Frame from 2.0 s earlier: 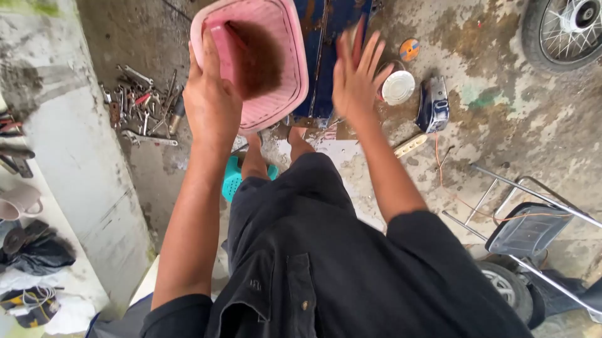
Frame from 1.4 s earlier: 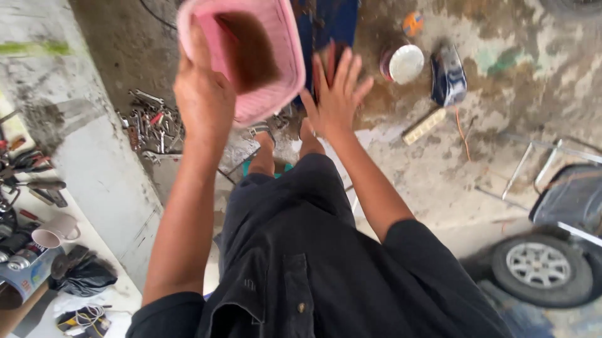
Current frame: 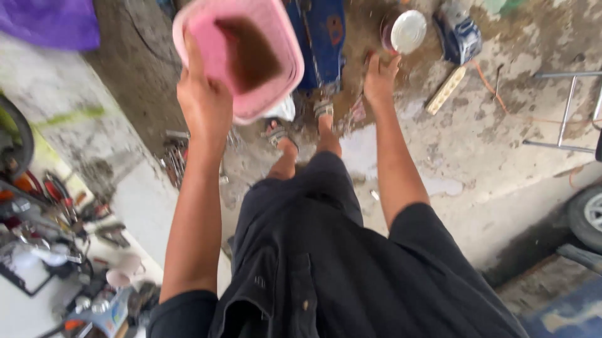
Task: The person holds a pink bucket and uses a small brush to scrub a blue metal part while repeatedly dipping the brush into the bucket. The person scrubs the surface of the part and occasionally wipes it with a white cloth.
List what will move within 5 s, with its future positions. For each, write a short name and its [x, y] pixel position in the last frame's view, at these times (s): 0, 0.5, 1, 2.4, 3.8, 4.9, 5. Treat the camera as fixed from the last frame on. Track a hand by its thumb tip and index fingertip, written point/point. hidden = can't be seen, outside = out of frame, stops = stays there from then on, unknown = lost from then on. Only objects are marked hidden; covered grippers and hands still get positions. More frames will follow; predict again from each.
pink plastic bucket: [239, 54] [235, 129] [258, 139] [299, 39] [308, 39] [323, 25] [325, 32]
reddish-brown sandpaper scrubbing pad: [380, 60] [386, 138] [360, 122] [334, 100] [336, 102] [342, 84] [339, 91]
left hand: [202, 89]/[185, 32] [218, 161]/[208, 148] [234, 172]/[199, 144] [252, 35]/outside [259, 42]/outside [275, 46]/outside [276, 51]/outside
right hand: [373, 72]/[376, 53] [384, 140]/[383, 134] [358, 133]/[352, 120] [307, 111]/[327, 88] [313, 111]/[333, 89] [331, 101]/[331, 80] [323, 113]/[330, 83]

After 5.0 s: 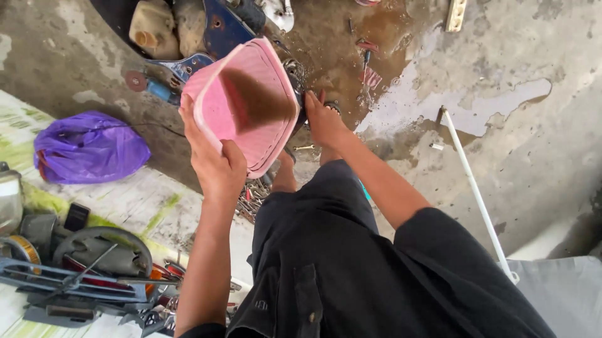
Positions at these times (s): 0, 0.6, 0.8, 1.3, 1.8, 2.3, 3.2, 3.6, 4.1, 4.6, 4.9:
pink plastic bucket: [242, 107] [243, 109] [241, 109] [241, 104] [242, 107] [243, 104] [240, 106] [225, 115] [217, 121] [222, 111] [218, 112]
reddish-brown sandpaper scrubbing pad: [320, 98] [316, 100] [314, 103] [316, 99] [316, 98] [317, 102] [310, 90] [317, 93] [314, 93] stops
left hand: [216, 146]/[187, 104] [215, 151]/[183, 117] [212, 153]/[179, 121] [214, 150]/[181, 121] [218, 153]/[184, 123] [218, 152]/[186, 123] [214, 154]/[181, 126] [196, 165]/[169, 148] [188, 170]/[161, 165] [196, 162]/[171, 157] [193, 164]/[163, 151]
right hand: [317, 125]/[308, 96] [322, 131]/[315, 108] [314, 135]/[307, 104] [321, 132]/[308, 104] [322, 133]/[307, 101] [321, 134]/[306, 102] [311, 127]/[301, 83] [320, 125]/[304, 100] [321, 122]/[304, 88] [316, 121]/[300, 92] [314, 127]/[299, 95]

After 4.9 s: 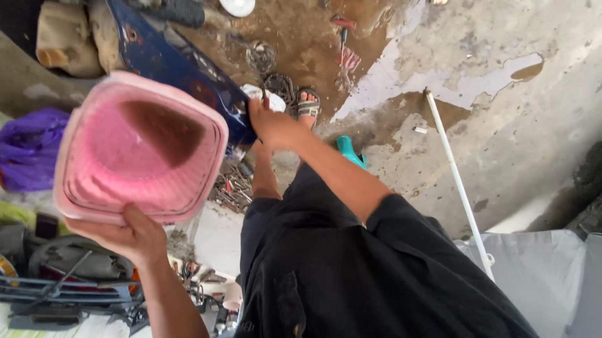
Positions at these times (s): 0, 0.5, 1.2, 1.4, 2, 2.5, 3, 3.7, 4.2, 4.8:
pink plastic bucket: [142, 148] [151, 147] [145, 157] [140, 168] [151, 151] [136, 145] [117, 161] [137, 137] [141, 135] [145, 145]
reddish-brown sandpaper scrubbing pad: [264, 100] [266, 105] [278, 108] [276, 122] [278, 125] [272, 134] [259, 158] [259, 152] [265, 142] [266, 131]
left hand: [119, 209]/[65, 213] [129, 202]/[79, 222] [115, 204]/[60, 184] [111, 202]/[56, 173] [107, 187]/[66, 154] [89, 164]/[48, 118] [70, 163]/[31, 115] [75, 141]/[37, 86] [79, 144]/[40, 92] [77, 163]/[42, 115]
right hand: [271, 140]/[252, 105] [274, 148]/[256, 116] [264, 129]/[264, 105] [260, 129]/[257, 111] [260, 134]/[261, 116] [259, 150]/[257, 123] [238, 172]/[247, 147] [253, 161]/[257, 142] [252, 138]/[268, 151] [256, 128]/[283, 130]

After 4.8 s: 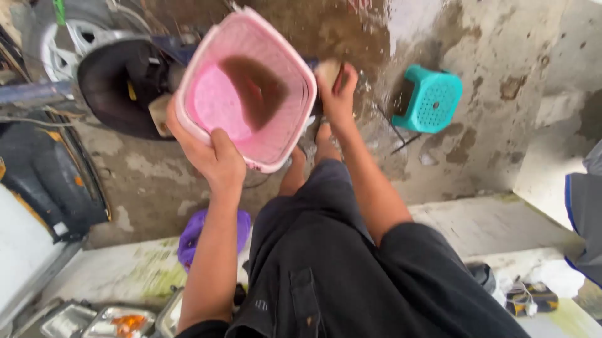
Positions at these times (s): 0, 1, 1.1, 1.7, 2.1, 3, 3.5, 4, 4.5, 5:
pink plastic bucket: [246, 90] [257, 92] [258, 89] [254, 94] [252, 93] [253, 97] stops
reddish-brown sandpaper scrubbing pad: [330, 75] [328, 65] [329, 53] [323, 47] [323, 68] [321, 116] [322, 91] [323, 100] [323, 124] [330, 103]
left hand: [216, 138]/[177, 98] [228, 131]/[204, 83] [228, 131]/[206, 83] [226, 132]/[202, 88] [220, 133]/[197, 88] [225, 132]/[202, 92] [226, 133]/[204, 91] [226, 135]/[205, 92] [230, 129]/[215, 86] [226, 127]/[211, 85]
right hand: [320, 76]/[344, 64] [316, 68]/[324, 58] [318, 57]/[319, 54] [317, 53]/[321, 46] [319, 71]/[331, 54] [319, 115]/[330, 128] [318, 88]/[329, 104] [318, 94]/[334, 118] [322, 121]/[326, 128] [323, 103]/[338, 121]

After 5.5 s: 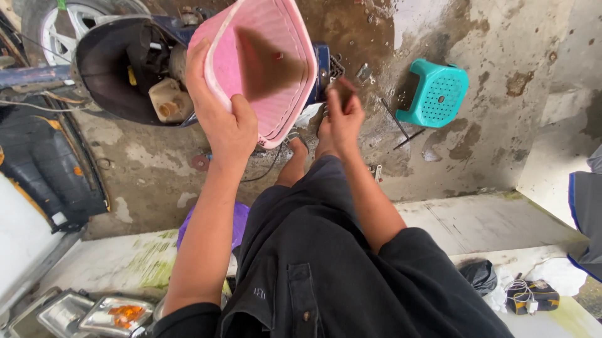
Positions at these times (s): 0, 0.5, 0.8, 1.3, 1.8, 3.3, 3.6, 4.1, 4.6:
reddish-brown sandpaper scrubbing pad: [341, 92] [336, 75] [331, 91] [334, 74] [330, 73] [329, 90] [330, 93] [333, 82] [342, 66]
left hand: [228, 101]/[207, 49] [234, 97]/[220, 50] [237, 105]/[224, 49] [234, 101]/[223, 49] [234, 99]/[227, 50] [233, 92]/[224, 38] [236, 94]/[229, 38] [235, 94]/[234, 42] [240, 95]/[233, 43]
right hand: [331, 94]/[331, 100] [329, 76]/[340, 63] [325, 90]/[340, 101] [327, 75]/[334, 76] [324, 71]/[325, 64] [324, 89]/[337, 112] [322, 94]/[327, 111] [327, 81]/[321, 85] [332, 65]/[328, 90]

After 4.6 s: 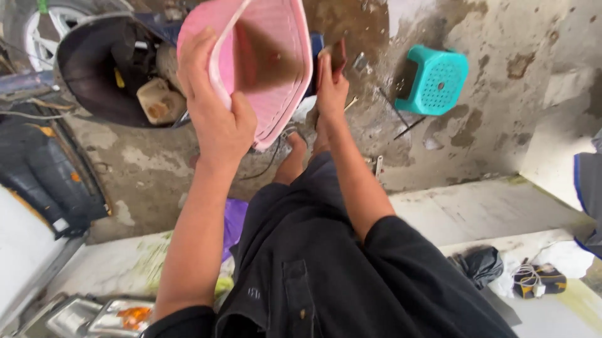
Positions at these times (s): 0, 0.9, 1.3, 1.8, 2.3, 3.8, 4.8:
pink plastic bucket: [248, 66] [245, 62] [249, 60] [251, 59] [252, 55] [234, 54] [237, 51]
reddish-brown sandpaper scrubbing pad: [336, 57] [332, 45] [333, 46] [333, 49] [338, 55] [331, 35] [328, 36]
left hand: [228, 96]/[215, 40] [224, 99]/[218, 46] [231, 97]/[226, 40] [222, 90]/[210, 33] [224, 98]/[206, 34] [206, 84]/[185, 22] [198, 85]/[179, 27]
right hand: [325, 57]/[323, 84] [320, 46]/[313, 66] [323, 51]/[315, 70] [322, 48]/[337, 30] [322, 41]/[313, 79] [319, 25]/[314, 46] [316, 42]/[325, 65]

